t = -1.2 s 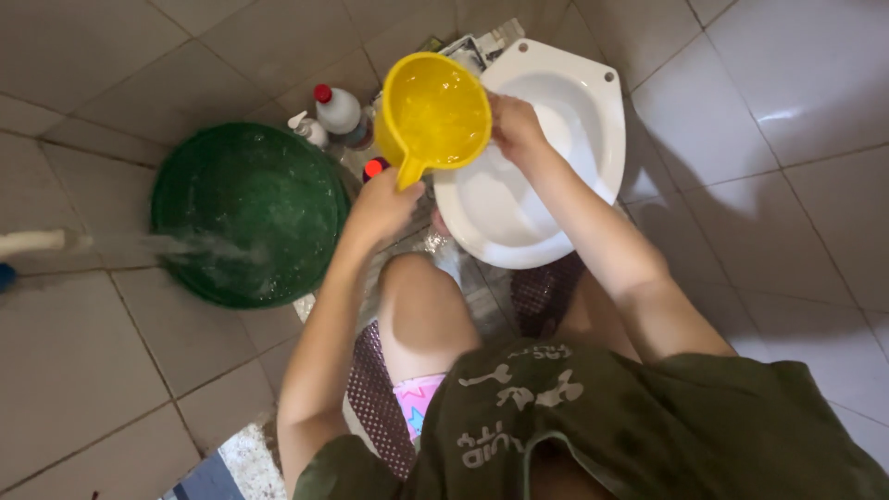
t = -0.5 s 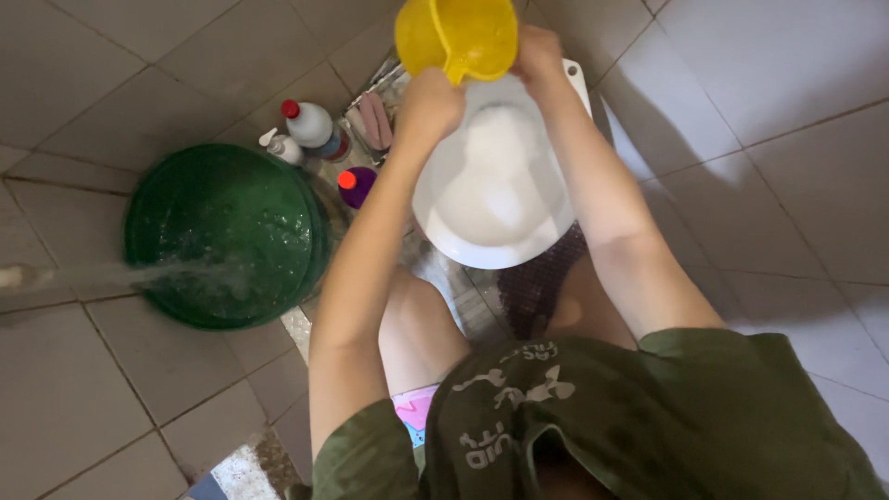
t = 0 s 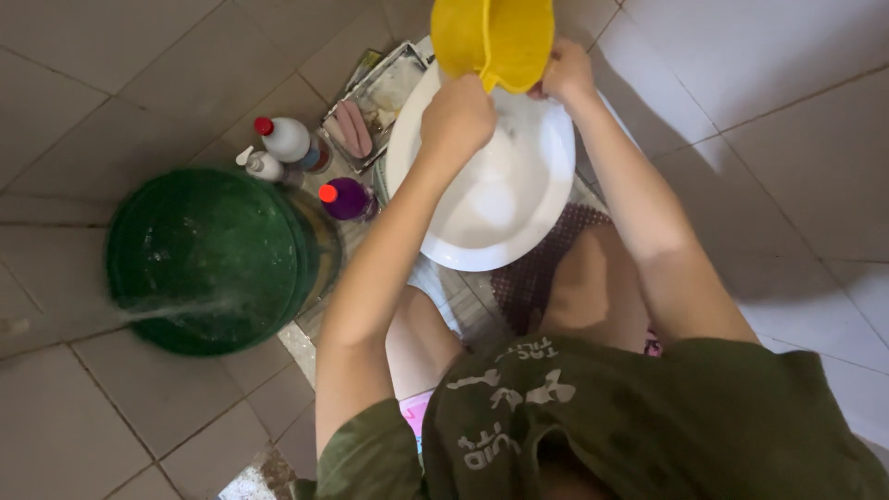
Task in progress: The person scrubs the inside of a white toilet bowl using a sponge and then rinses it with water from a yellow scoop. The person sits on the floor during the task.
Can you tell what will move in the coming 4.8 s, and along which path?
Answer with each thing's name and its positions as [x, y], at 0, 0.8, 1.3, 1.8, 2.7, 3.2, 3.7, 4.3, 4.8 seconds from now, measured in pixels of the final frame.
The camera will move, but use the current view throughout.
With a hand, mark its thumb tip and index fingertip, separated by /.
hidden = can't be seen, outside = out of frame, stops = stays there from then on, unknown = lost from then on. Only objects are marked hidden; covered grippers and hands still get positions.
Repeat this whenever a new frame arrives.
yellow plastic water scoop: [493, 37] [479, 71] [504, 100] [498, 134] [501, 130] [505, 126] [516, 83] [168, 193] [237, 261]
left hand: [482, 101]/[477, 100] [476, 137]/[462, 128] [470, 172]/[487, 170] [472, 159]/[474, 167] [482, 149]/[485, 155] [483, 145]/[487, 151] [510, 144]/[535, 161] [225, 257]/[209, 252] [258, 291]/[252, 306]
right hand: [528, 61]/[532, 60] [539, 83]/[518, 118] [544, 110]/[558, 111] [533, 145]/[547, 147] [537, 149]/[551, 153] [535, 155]/[550, 160] [541, 126]/[551, 129] [541, 129]/[539, 116] [525, 168]/[522, 159]

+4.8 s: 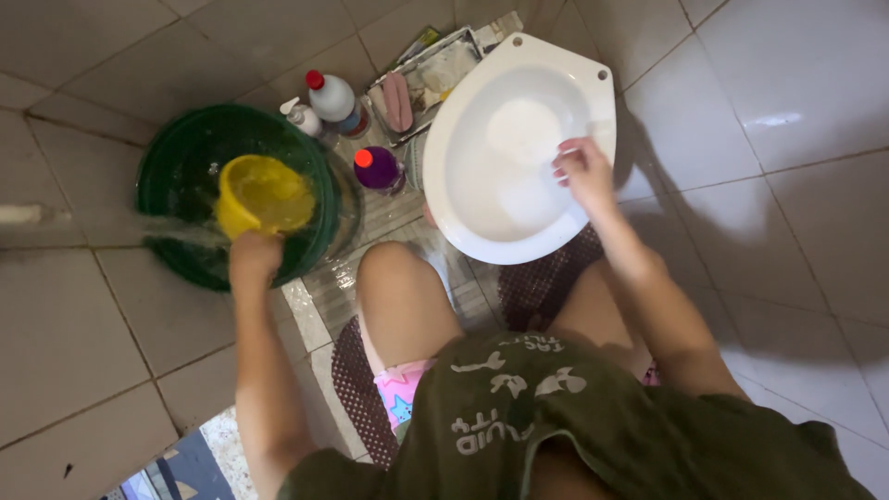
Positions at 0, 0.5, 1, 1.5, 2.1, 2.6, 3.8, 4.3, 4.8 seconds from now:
yellow plastic water scoop: [265, 199] [255, 130] [440, 109] [470, 69] [529, 41] [584, 95] [462, 49] [378, 38] [242, 176]
left hand: [281, 232]/[272, 246] [281, 207]/[282, 214] [425, 173]/[415, 164] [458, 129]/[443, 130] [508, 93]/[500, 93] [546, 150]/[535, 145] [437, 124]/[435, 115] [387, 129]/[382, 110] [274, 229]/[239, 223]
right hand: [562, 157]/[561, 148] [510, 131]/[498, 136] [476, 99]/[475, 103] [501, 71]/[505, 80] [564, 43]/[560, 58] [606, 122]/[590, 134] [505, 81]/[487, 82] [559, 106]/[553, 107] [584, 88]/[571, 101]

